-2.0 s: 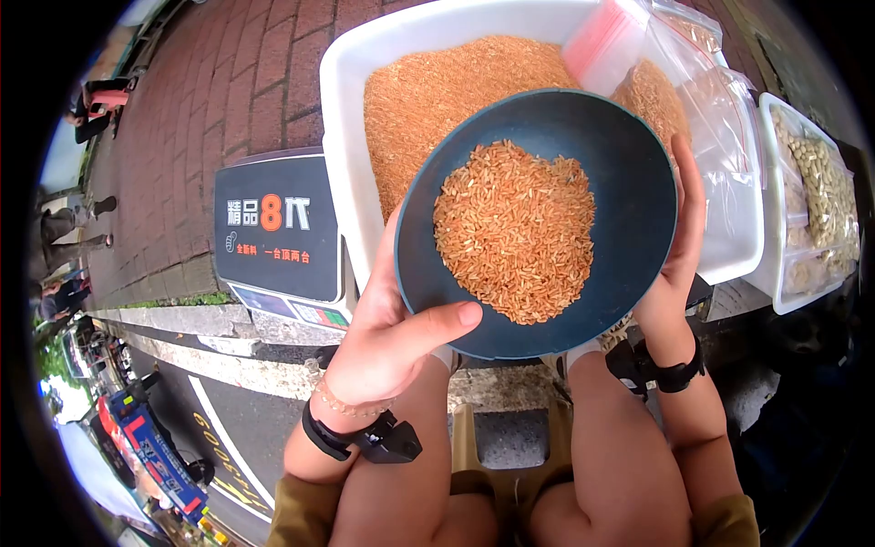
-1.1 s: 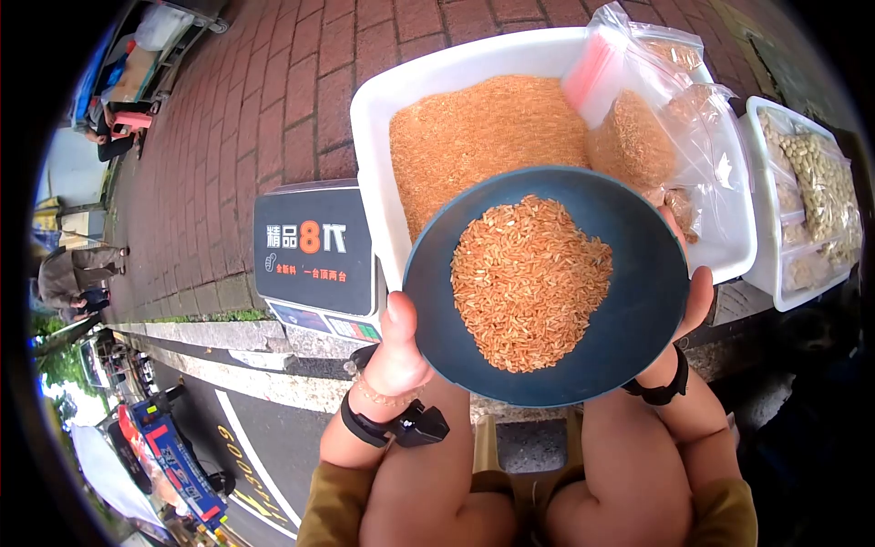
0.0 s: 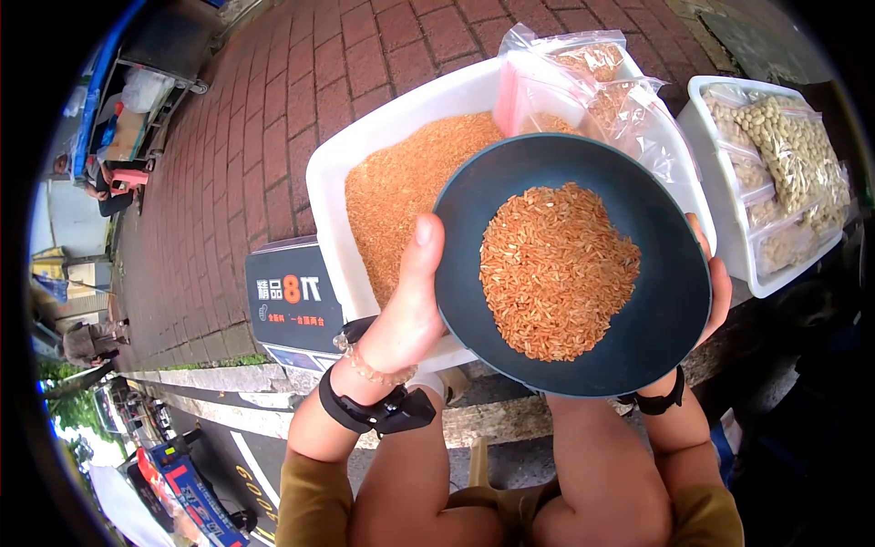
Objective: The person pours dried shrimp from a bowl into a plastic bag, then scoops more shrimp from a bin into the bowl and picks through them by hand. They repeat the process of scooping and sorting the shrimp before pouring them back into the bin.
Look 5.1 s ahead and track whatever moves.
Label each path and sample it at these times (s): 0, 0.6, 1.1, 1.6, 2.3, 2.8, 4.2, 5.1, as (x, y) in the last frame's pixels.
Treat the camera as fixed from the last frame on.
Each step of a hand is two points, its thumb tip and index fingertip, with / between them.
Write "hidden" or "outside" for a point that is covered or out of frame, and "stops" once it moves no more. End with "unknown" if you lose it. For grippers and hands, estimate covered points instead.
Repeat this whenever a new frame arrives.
dark blue bowl: (571, 265) (612, 256) (586, 290) (557, 305) (541, 303) (532, 304) (518, 301) (681, 171)
left hand: (419, 197)/(513, 188) (557, 322)/(531, 195) (541, 343)/(528, 225) (512, 359)/(509, 242) (493, 363)/(487, 262) (488, 363)/(483, 265) (480, 361)/(477, 272) (543, 179)/(545, 116)
right hand: (714, 269)/(671, 207) (660, 331)/(723, 222) (589, 267)/(588, 249) (550, 273)/(548, 264) (565, 342)/(524, 321) (607, 341)/(569, 318) (590, 277)/(601, 235) (669, 247)/(761, 156)

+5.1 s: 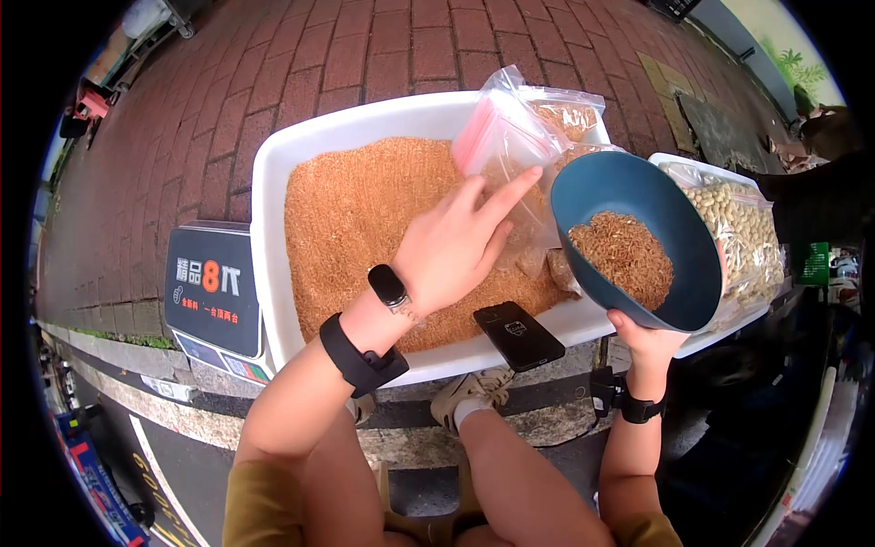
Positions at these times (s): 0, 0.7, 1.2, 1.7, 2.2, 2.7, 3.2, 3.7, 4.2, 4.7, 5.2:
dark blue bowl: (636, 242) (618, 201) (597, 178) (575, 189) (651, 178) (359, 328) (413, 217) (346, 164) (294, 182) (294, 234) (380, 237)
clear plastic bag of dried shrimp: (530, 205) (525, 219) (531, 217) (524, 214) (523, 212) (474, 209) stops
left hand: (503, 224)/(523, 164) (490, 208)/(498, 191) (492, 205)/(496, 195) (491, 209)/(495, 197) (471, 234)/(477, 191) (309, 306)/(324, 275) outside (231, 358)/(226, 340) (282, 354)/(284, 333) (281, 355)/(280, 335) (272, 329)/(281, 315)
right hand: (612, 308)/(712, 241) (613, 261)/(682, 157) (612, 239)/(623, 111) (618, 231)/(560, 153) (647, 244)/(732, 146) (413, 362)/(418, 279) (432, 262)/(428, 244) (383, 181)/(381, 127) (333, 196)/(297, 160) (333, 239)/(297, 202) (405, 270)/(418, 220)

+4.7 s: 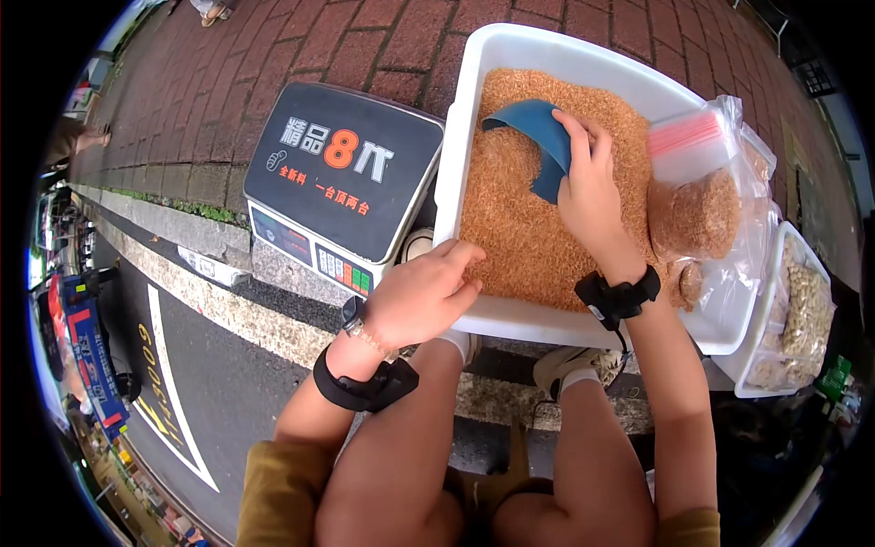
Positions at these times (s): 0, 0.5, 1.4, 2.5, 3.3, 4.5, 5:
dark blue bowl: (530, 144) (605, 189) (634, 294) (659, 312) (668, 296) (599, 286) (621, 289)
left hand: (475, 281)/(474, 254) (494, 249)/(498, 233) (544, 202)/(588, 204) (613, 367)/(617, 263) (622, 351)/(627, 237) (528, 355)/(528, 243) (561, 357)/(554, 229)
right hand: (574, 170)/(562, 113) (628, 236)/(640, 190) (698, 352)/(661, 296) (665, 336)/(674, 328) (657, 310)/(665, 304) (734, 277)/(740, 253) (713, 293)/(713, 296)

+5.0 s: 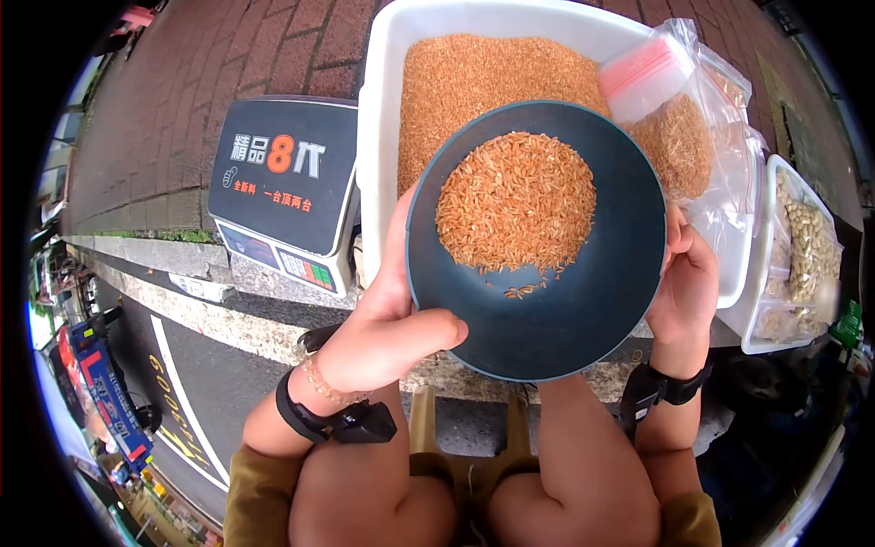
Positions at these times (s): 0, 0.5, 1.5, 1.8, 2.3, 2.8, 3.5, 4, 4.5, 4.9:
dark blue bowl: (536, 241) (529, 202) (536, 211) (533, 214) (523, 215) (530, 229) (525, 247) (515, 235) (504, 211) (530, 239)
left hand: (452, 331)/(440, 186) (495, 242)/(469, 173) (459, 300)/(424, 177) (456, 307)/(406, 181) (444, 307)/(407, 186) (466, 297)/(448, 182) (466, 303)/(453, 180) (455, 295)/(445, 170) (437, 272)/(425, 184) (468, 301)/(450, 170)
right hand: (677, 233)/(677, 237) (583, 224)/(593, 182) (690, 241)/(652, 199) (682, 215)/(649, 185) (656, 206)/(630, 185) (614, 301)/(626, 255) (517, 358)/(561, 301) (557, 343)/(554, 336) (596, 275)/(595, 254) (539, 290)/(518, 279)

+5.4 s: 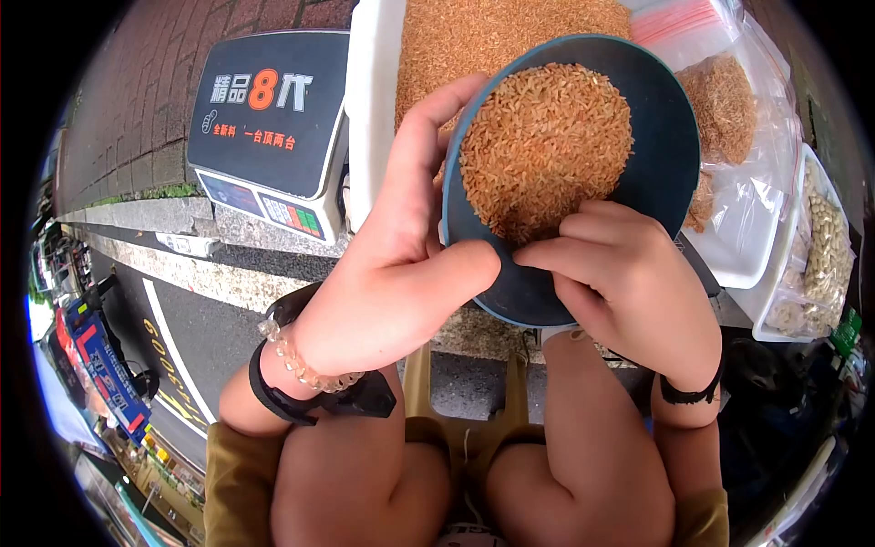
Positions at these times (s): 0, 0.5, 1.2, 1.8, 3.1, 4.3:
dark blue bowl: (570, 181) (572, 185) (573, 188) (555, 165) (562, 161) (549, 133)
left hand: (482, 256)/(453, 77) (488, 258)/(463, 85) (491, 263)/(478, 85) (458, 243)/(445, 92) (470, 252)/(447, 85) (479, 197)/(473, 109)
right hand: (572, 268)/(550, 254) (568, 246)/(551, 228) (589, 343)/(589, 304) (793, 208)/(780, 210) (726, 157)/(708, 161) (636, 176)/(654, 120)

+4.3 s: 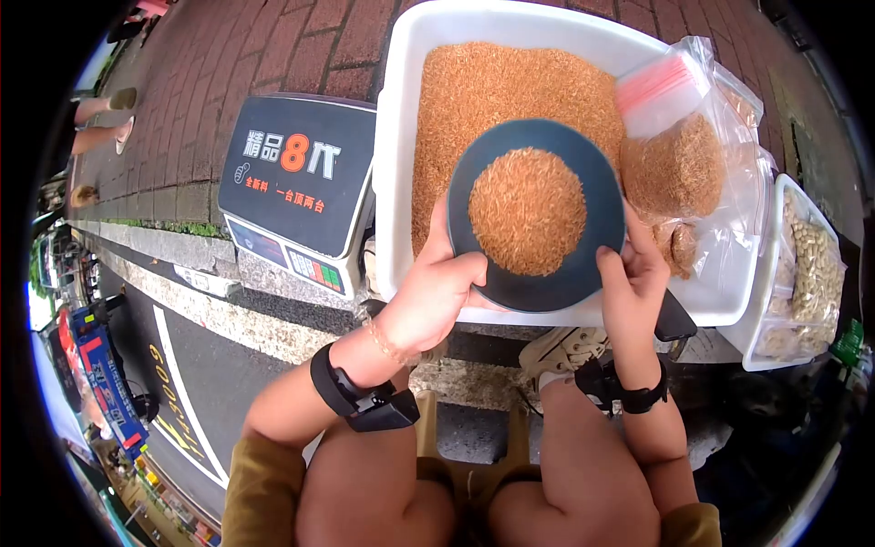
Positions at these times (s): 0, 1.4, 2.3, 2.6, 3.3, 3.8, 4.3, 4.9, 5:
dark blue bowl: (536, 215) (544, 223) (554, 225) (559, 228) (556, 236) (583, 271) stops
left hand: (482, 268)/(478, 195) (475, 316)/(436, 188) (483, 317)/(473, 206) (488, 316)/(470, 197) (487, 318)/(460, 186) (516, 336)/(512, 207) (510, 339)/(510, 213) (513, 335)/(513, 210) (511, 332)/(505, 207)
right hand: (606, 243)/(621, 194) (632, 262)/(656, 206) (639, 266)/(662, 212) (639, 266)/(660, 213) (671, 255)/(705, 203) (545, 255)/(542, 237) (535, 259)/(529, 241) (546, 261)/(541, 245) (565, 265)/(564, 254)

